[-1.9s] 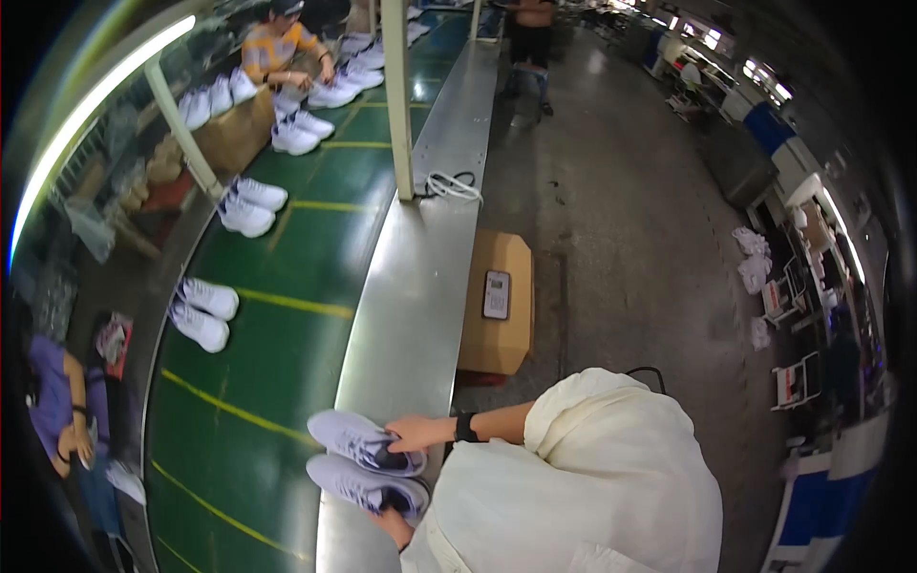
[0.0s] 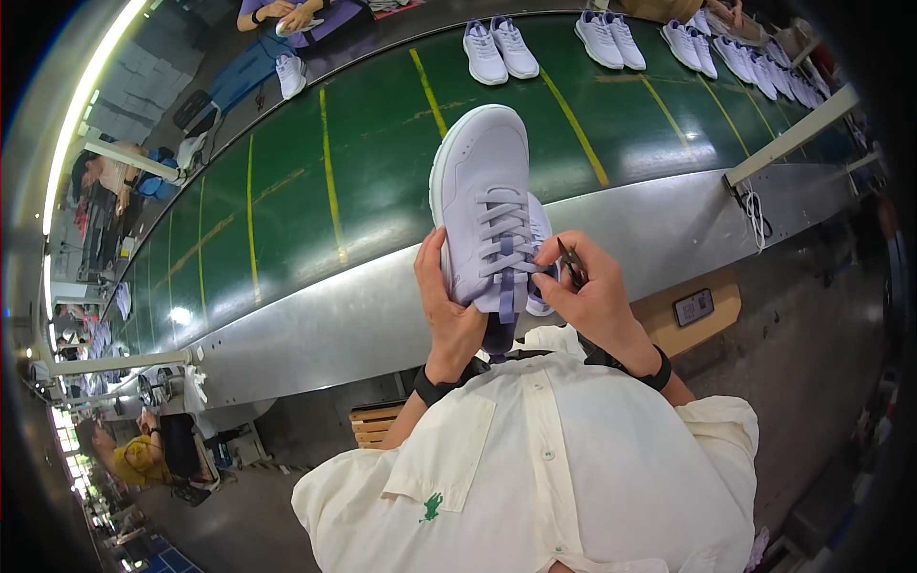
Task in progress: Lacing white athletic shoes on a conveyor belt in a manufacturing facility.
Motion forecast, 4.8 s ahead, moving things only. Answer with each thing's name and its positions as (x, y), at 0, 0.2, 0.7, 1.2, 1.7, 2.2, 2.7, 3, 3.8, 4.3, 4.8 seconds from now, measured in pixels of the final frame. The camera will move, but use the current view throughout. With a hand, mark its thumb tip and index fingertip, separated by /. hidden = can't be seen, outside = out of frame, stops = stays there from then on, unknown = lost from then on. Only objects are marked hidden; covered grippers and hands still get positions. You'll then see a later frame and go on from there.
white and lavender athletic shoe: (483, 215) (483, 217) (492, 232) (494, 243) (490, 268) (512, 273) (485, 246) (488, 250) (491, 270) (471, 251) (462, 263)
white and lavender athletic shoe: (540, 244) (540, 244) (540, 244) (540, 244) (540, 244) (540, 244) (540, 244) (540, 244) (540, 244) (540, 244) (535, 218)
black thread snips: (570, 262) (573, 262) (531, 282) (555, 260) (490, 309) (534, 253) (559, 283) (550, 295) (585, 270) (569, 240) (535, 250)
left hand: (496, 281)/(442, 232) (496, 281)/(444, 235) (484, 285)/(443, 238) (461, 301)/(451, 241) (470, 325)/(461, 259) (481, 322)/(466, 268) (486, 293)/(450, 253) (485, 300)/(451, 259) (488, 300)/(470, 270) (465, 280)/(467, 242) (525, 286)/(511, 262)
right hand: (542, 280)/(550, 266) (545, 279)/(553, 265) (534, 287)/(528, 266) (535, 288)/(537, 271) (510, 315)/(503, 301) (539, 285)/(543, 267) (533, 300)/(545, 287) (533, 311)/(540, 295) (568, 288)/(570, 278) (558, 257)/(562, 252) (546, 265)/(542, 254)

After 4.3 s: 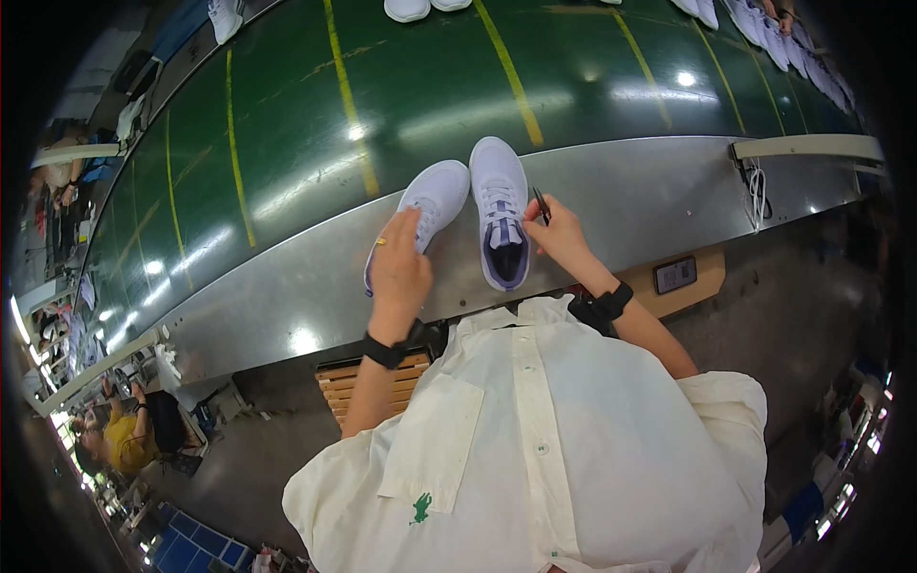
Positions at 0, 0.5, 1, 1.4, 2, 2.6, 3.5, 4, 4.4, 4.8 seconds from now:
white and lavender athletic shoe: (424, 212) (414, 227) stops
white and lavender athletic shoe: (500, 212) (499, 205) (510, 223) (510, 217) (513, 226) (510, 225) (505, 216) (503, 217) (510, 220) (510, 221)
black thread snips: (542, 206) (500, 217) (538, 211) (491, 218) (495, 237) (532, 197) (552, 231) (556, 219) stops
left hand: (416, 253)/(416, 210) (489, 247)/(473, 218) (488, 252)/(475, 219) (495, 248)/(491, 224) (507, 251)/(494, 224) (497, 248)/(487, 216) (502, 258)/(485, 224) (496, 253)/(480, 217) (495, 250)/(484, 226) (505, 234)/(511, 201)
right hand: (528, 224)/(532, 216) (512, 230)/(508, 217) (534, 235)/(533, 223) (503, 231)/(498, 219) (516, 248)/(507, 230) (530, 223)/(534, 211) (540, 249)/(544, 225) (514, 255)/(514, 228) (518, 242)/(514, 233) (513, 244)/(509, 231)

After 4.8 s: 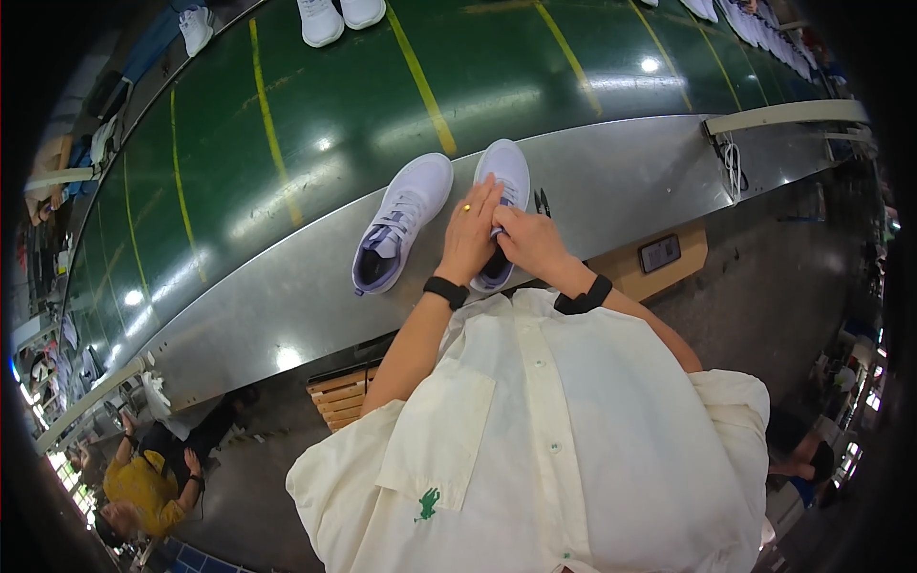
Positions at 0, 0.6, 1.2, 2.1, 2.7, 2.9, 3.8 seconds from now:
left hand: (494, 224)/(499, 191) (510, 237)/(507, 193) (485, 245)/(480, 202) (474, 244)/(472, 215) (490, 250)/(485, 223) (486, 248)/(484, 221) (465, 232)/(456, 213)
right hand: (504, 233)/(500, 219) (534, 243)/(543, 200) (528, 256)/(526, 230) (507, 230)/(505, 214) (510, 243)/(505, 227) (518, 248)/(517, 225) (498, 223)/(505, 211)

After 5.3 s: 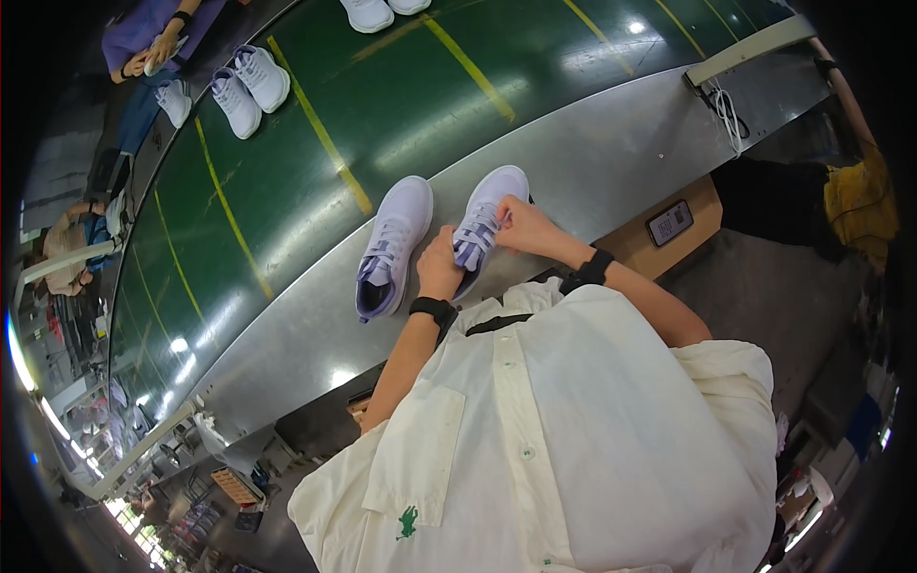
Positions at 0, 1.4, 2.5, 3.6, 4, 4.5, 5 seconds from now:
white and lavender athletic shoe: (486, 223) (505, 248) (502, 238) (492, 244) (466, 238) (462, 236) (460, 228)
left hand: (462, 250)/(454, 232) (479, 267)/(478, 245) (478, 266)/(471, 235) (474, 266)/(476, 241) (450, 258)/(437, 232) (454, 267)/(439, 238) (452, 267)/(443, 232)
right hand: (497, 234)/(500, 216) (504, 255)/(503, 232) (521, 249)/(522, 236) (518, 242)/(524, 225) (514, 239)/(507, 225) (481, 235)/(479, 226) (471, 232)/(468, 222)

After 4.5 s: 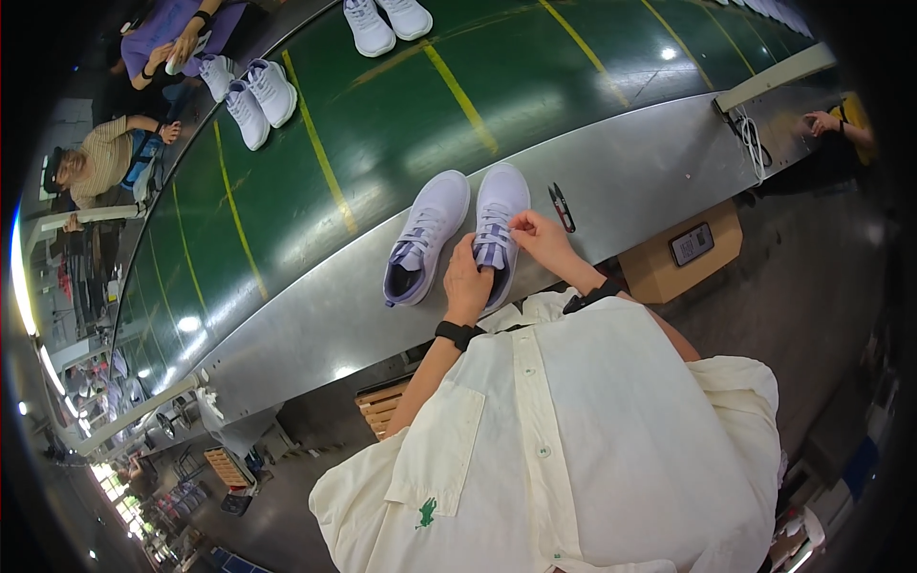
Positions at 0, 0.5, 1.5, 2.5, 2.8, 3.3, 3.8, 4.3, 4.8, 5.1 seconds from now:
white and lavender athletic shoe: (426, 238) (426, 238) (426, 238) (426, 238) (426, 238) (428, 230) (440, 244) (447, 247) stops
white and lavender athletic shoe: (497, 231) (496, 222) (491, 245) (494, 230) (503, 223) (500, 210) stops
black thread snips: (562, 208) (562, 208) (562, 208) (562, 208) (562, 208) (556, 201) (582, 191) (466, 261) (449, 264) (455, 271)
left hand: (484, 264)/(471, 234) (481, 264)/(477, 228) (510, 263)/(502, 235) (500, 267)/(477, 231) (490, 264)/(471, 226) (392, 254)/(383, 233) (421, 271)/(417, 269) (444, 278)/(434, 266) (445, 269)/(444, 261) (452, 272)/(450, 266)
right hand: (513, 235)/(512, 227) (504, 230)/(503, 220) (529, 240)/(527, 220) (517, 273)/(522, 228) (534, 254)/(537, 208) (562, 227)/(564, 200) (578, 197)/(585, 193) (476, 264)/(486, 250) (464, 269)/(471, 255) (469, 271)/(475, 258)

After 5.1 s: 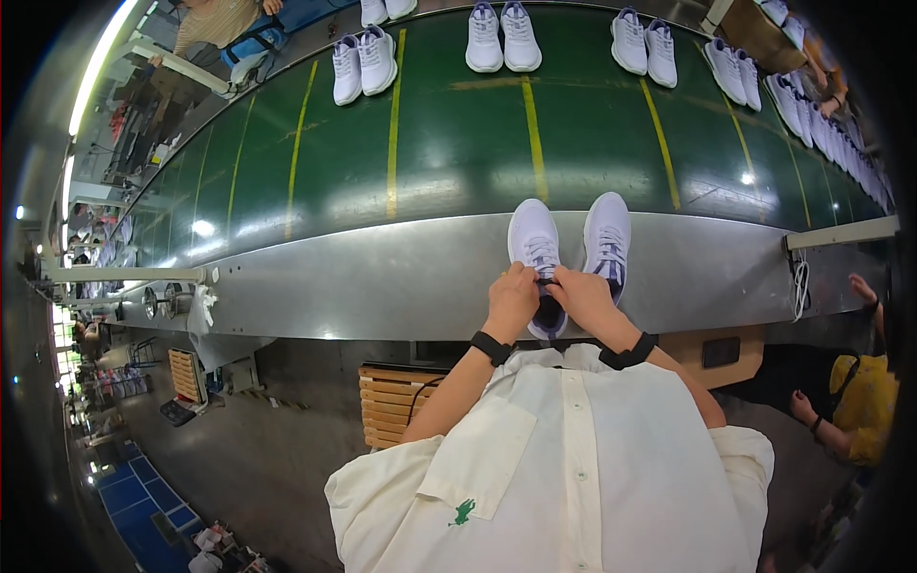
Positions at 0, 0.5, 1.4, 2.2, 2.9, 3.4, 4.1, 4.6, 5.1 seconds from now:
white and lavender athletic shoe: (536, 261) (535, 261) (537, 258) (557, 248) (543, 242) (460, 236) (365, 134) stops
white and lavender athletic shoe: (606, 251) (606, 251) (606, 251) (599, 254) (595, 245) (513, 234) (418, 136) stops
black thread snips: (547, 282) (555, 276) (547, 273) (629, 285) (625, 253) (549, 240) (609, 255) (605, 271) (607, 257)
pair of white and lavender athletic shoes: (503, 37) (503, 37) (503, 37) (503, 37) (503, 37) (503, 37) (503, 37) outside (575, 2)
left hand: (531, 284)/(533, 278) (525, 293)/(518, 275) (526, 295)/(520, 273) (550, 289)/(545, 263) (586, 319)/(571, 300) (509, 307)/(494, 291) (419, 111)/(406, 96) (478, 36)/(454, 22) (499, 115)/(503, 103)
right hand: (550, 289)/(560, 280) (555, 284)/(567, 276) (550, 281)/(560, 273) (631, 258)/(624, 271) (616, 255)/(619, 268) (541, 253)/(544, 256) (611, 263)/(606, 271) (605, 280)/(599, 289) (600, 263)/(591, 273)

